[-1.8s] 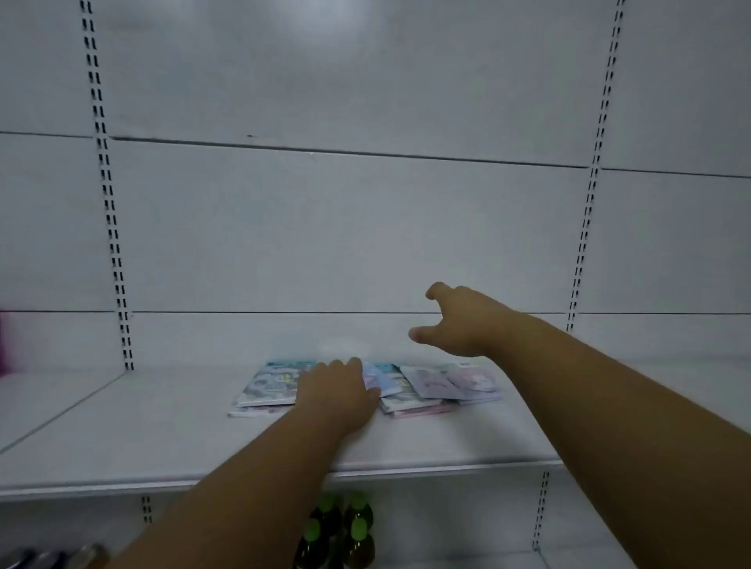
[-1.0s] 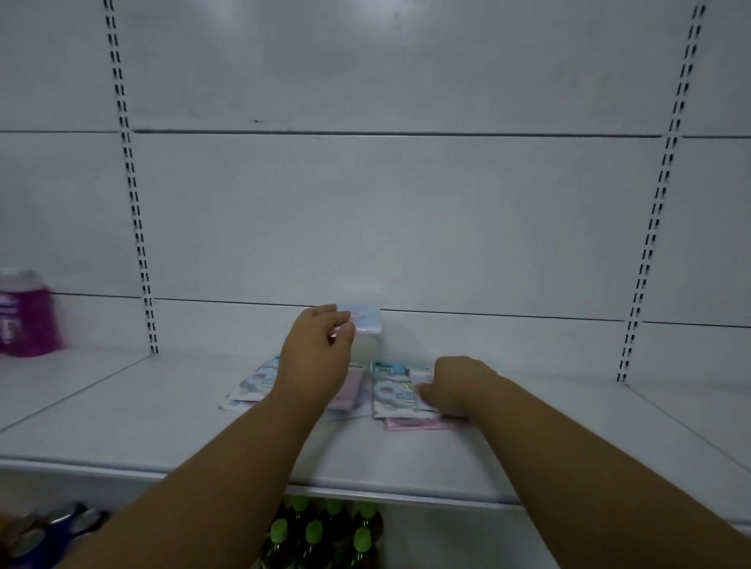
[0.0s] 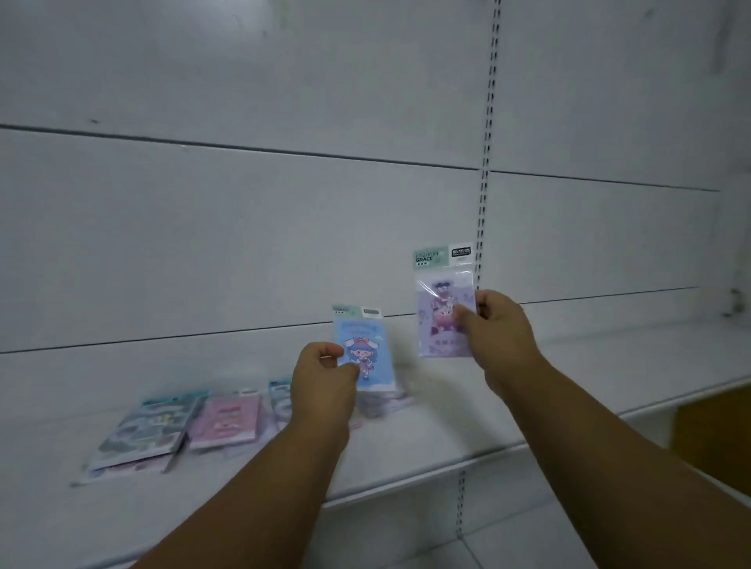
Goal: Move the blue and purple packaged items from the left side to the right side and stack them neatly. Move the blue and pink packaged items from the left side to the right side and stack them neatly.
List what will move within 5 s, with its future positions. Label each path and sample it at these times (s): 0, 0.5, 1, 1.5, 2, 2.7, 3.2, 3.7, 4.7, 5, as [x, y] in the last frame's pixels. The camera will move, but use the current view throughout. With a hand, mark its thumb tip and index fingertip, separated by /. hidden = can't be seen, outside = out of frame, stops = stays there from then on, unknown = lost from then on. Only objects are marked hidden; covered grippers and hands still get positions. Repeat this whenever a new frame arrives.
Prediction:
light blue cartoon girl packet: [365, 350] [613, 351] [597, 356] [590, 370] [594, 381] hidden hidden hidden hidden hidden
purple cartoon character packet: [445, 303] [680, 309] [650, 304] [601, 329] [575, 353] [563, 366] stops
blue mermaid packet with teal header: [280, 400] [280, 400] [280, 400] [280, 400] [280, 400] [280, 400] [280, 400] [311, 390] [440, 326] [594, 328]
pink heart-shaped bear packet: [385, 400] [385, 400] [385, 400] [385, 400] [385, 400] [385, 400] [385, 400] [385, 400] [489, 306] [655, 303]
left hand: [354, 367]/[343, 352] [598, 359]/[594, 346] [580, 355]/[579, 352] [574, 362]/[558, 364] [549, 340]/[546, 347] [516, 350]/[502, 355] [341, 399]/[309, 392] [302, 384]/[273, 379] [431, 338]/[427, 334] [581, 340]/[576, 336]
right hand: [458, 308]/[454, 313] [697, 310]/[689, 314] [662, 306]/[654, 303] [609, 324]/[611, 329] [592, 346]/[600, 349] [539, 324]/[530, 308] [393, 347]/[391, 329] [375, 351]/[377, 337] [493, 309]/[500, 294] [662, 306]/[670, 295]

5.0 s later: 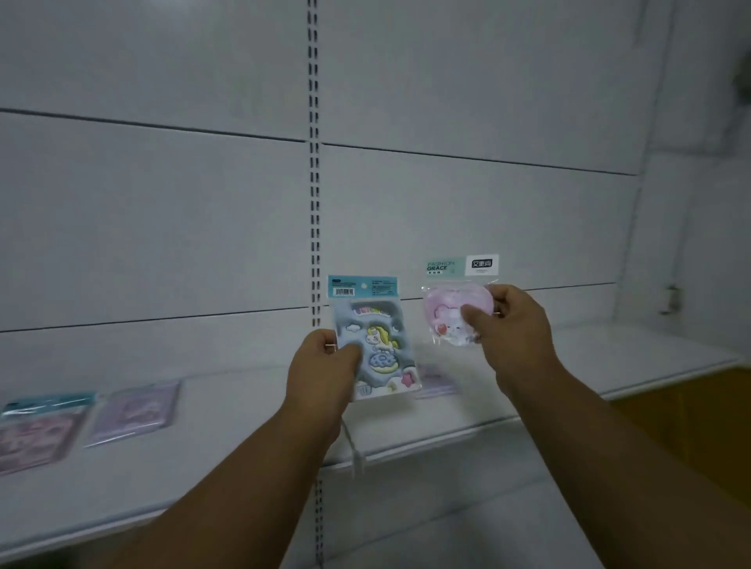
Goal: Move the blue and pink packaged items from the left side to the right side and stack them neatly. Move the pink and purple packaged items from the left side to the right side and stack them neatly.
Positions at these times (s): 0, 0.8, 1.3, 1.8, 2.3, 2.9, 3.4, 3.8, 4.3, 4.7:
blue mermaid packet with teal header: [373, 337] [518, 343] [527, 356] stops
pink heart-shaped bear packet: [459, 305] [565, 305] [571, 323] [582, 346] hidden hidden hidden hidden hidden hidden
pink unicorn packet with teal header: [41, 434] [41, 434] [41, 434] [41, 434] [41, 434] [41, 434] [41, 434] [35, 424] outside outside
purple packet with white cat: [136, 412] [136, 412] [136, 412] [136, 412] [136, 412] [136, 412] [136, 412] [136, 412] [116, 414] [138, 382]
left hand: [360, 352]/[356, 347] [511, 347]/[505, 350] [514, 357]/[503, 349] [579, 341]/[562, 333] [543, 349]/[523, 339] [124, 554]/[89, 527] outside [34, 440]/outside outside outside
right hand: [464, 309]/[473, 296] [570, 306]/[572, 298] [577, 318]/[577, 320] [590, 340]/[603, 336] [548, 307]/[537, 289] [149, 402]/[162, 362] [2, 366]/[35, 338] [75, 381]/[109, 359] [90, 400]/[142, 389] [129, 377]/[155, 365]

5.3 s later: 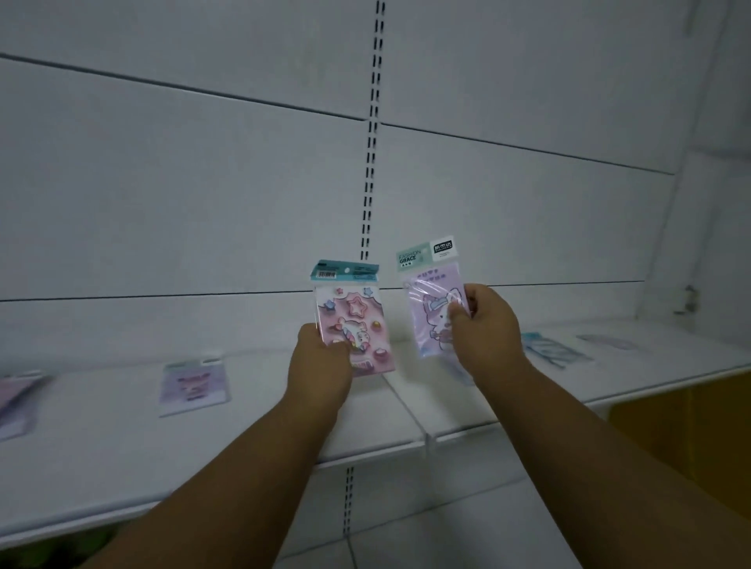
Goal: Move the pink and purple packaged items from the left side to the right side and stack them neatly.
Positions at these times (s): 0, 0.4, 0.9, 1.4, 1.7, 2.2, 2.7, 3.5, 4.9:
pink unicorn packet with teal header: [352, 319] [410, 305] [454, 302] [543, 318] [548, 335] [537, 343] stops
purple packet with white cat: [435, 298] [477, 337] [467, 362] stops
pink cartoon girl packet: [14, 393] [14, 393] [14, 393] [14, 393] [14, 393] [14, 393] [14, 393] [14, 393] [39, 309]
purple cartoon character packet: [194, 386] [194, 386] [194, 386] [194, 386] [194, 386] [194, 386] [194, 386] [194, 386] [174, 380]
left hand: [340, 344]/[341, 332] [406, 326]/[405, 315] [445, 319]/[451, 310] [543, 320]/[541, 325] [551, 334]/[549, 336] [543, 335]/[527, 330] [390, 357]/[362, 345] [12, 388]/outside [49, 304]/[6, 270]
right hand: [455, 302]/[447, 298] [492, 331]/[491, 333] [488, 300]/[488, 309] [543, 275]/[545, 289] [535, 299]/[542, 307] [527, 313]/[528, 313] [427, 294]/[415, 272] [36, 316]/[56, 294] [168, 382]/[200, 364]

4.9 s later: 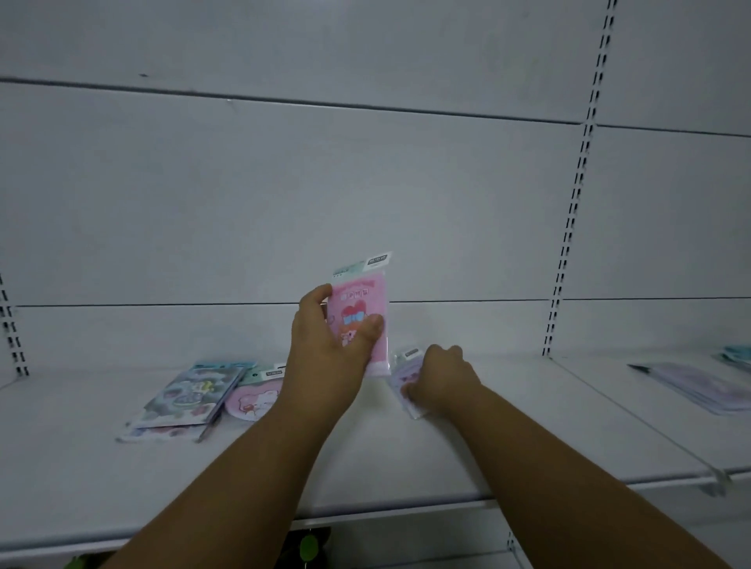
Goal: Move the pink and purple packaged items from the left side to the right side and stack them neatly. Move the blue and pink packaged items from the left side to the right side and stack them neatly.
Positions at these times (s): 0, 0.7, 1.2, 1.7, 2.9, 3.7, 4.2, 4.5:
pink cartoon girl packet: [359, 317] [575, 366] [738, 370] [729, 385] hidden hidden hidden hidden
purple cartoon character packet: [410, 381] [651, 317] outside [723, 345] [687, 380] stops
blue mermaid packet with teal header: [192, 394] [192, 394] [192, 394] [192, 394] [192, 394] [214, 379] [180, 357] [143, 325]
left hand: [380, 313]/[333, 283] [555, 374]/[563, 357] [715, 360]/[700, 357] [660, 334]/[654, 349] [506, 395]/[477, 383] [221, 393]/[174, 390] [150, 348]/[148, 350] [111, 334]/[103, 330]
right hand: [406, 383]/[424, 367] [672, 324]/[675, 314] outside [739, 334]/[734, 334] [540, 328]/[527, 297] [248, 344]/[256, 319] [239, 377]/[265, 362] [224, 396]/[272, 378]

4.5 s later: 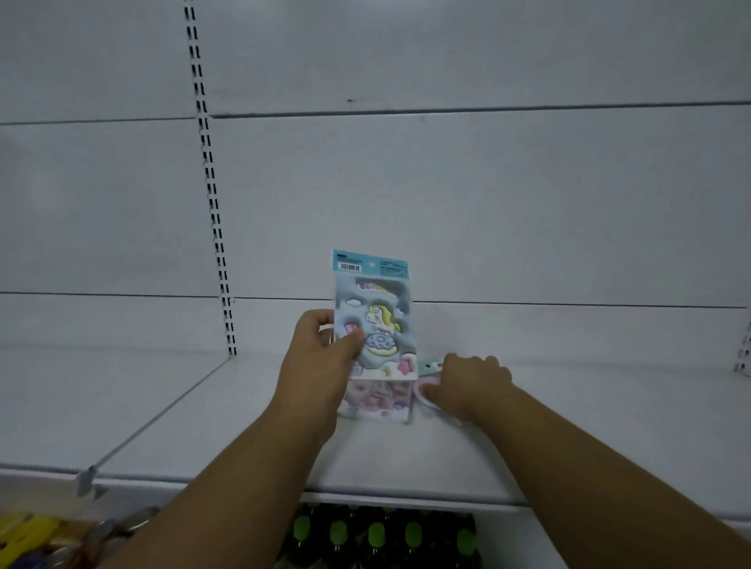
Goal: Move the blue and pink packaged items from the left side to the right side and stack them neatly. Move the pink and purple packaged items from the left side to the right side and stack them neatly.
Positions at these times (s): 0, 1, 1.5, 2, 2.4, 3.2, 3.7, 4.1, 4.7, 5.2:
blue mermaid packet with teal header: [374, 316] outside outside outside outside outside stops
pink heart-shaped bear packet: [428, 386] outside outside outside outside outside outside stops
left hand: [359, 322]/[350, 318] outside outside outside outside outside outside outside outside [485, 436]/[456, 427]
right hand: [416, 385]/[447, 372] outside outside outside outside outside outside outside outside [464, 360]/[446, 328]

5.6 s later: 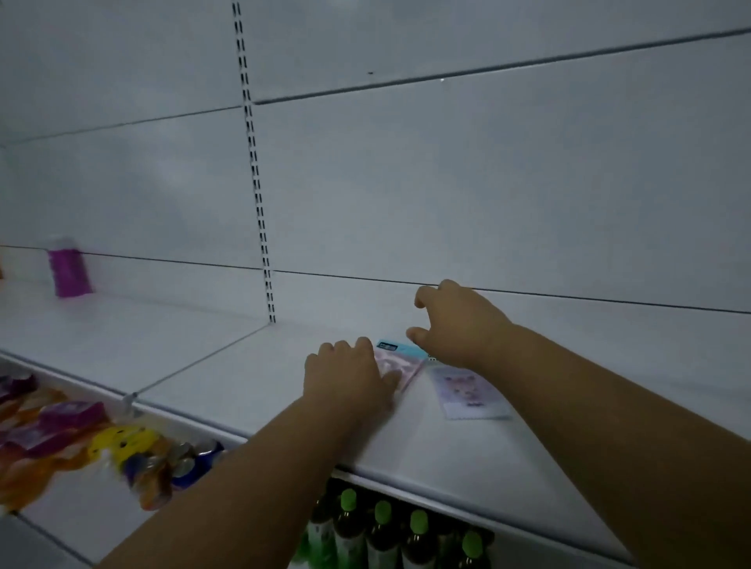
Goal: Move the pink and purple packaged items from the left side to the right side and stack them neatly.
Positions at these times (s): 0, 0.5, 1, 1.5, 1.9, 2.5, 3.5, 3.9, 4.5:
pink unicorn packet with teal header: [397, 365] [391, 318] [409, 272] outside outside outside outside outside outside
purple cartoon character packet: [467, 392] [459, 388] [468, 362] outside hidden outside outside stops
left hand: [397, 369]/[364, 355] [367, 316]/[362, 315] [382, 282]/[383, 283] outside outside outside outside outside outside
right hand: [407, 327]/[419, 303] [438, 363]/[465, 357] [481, 346]/[490, 343] outside unknown

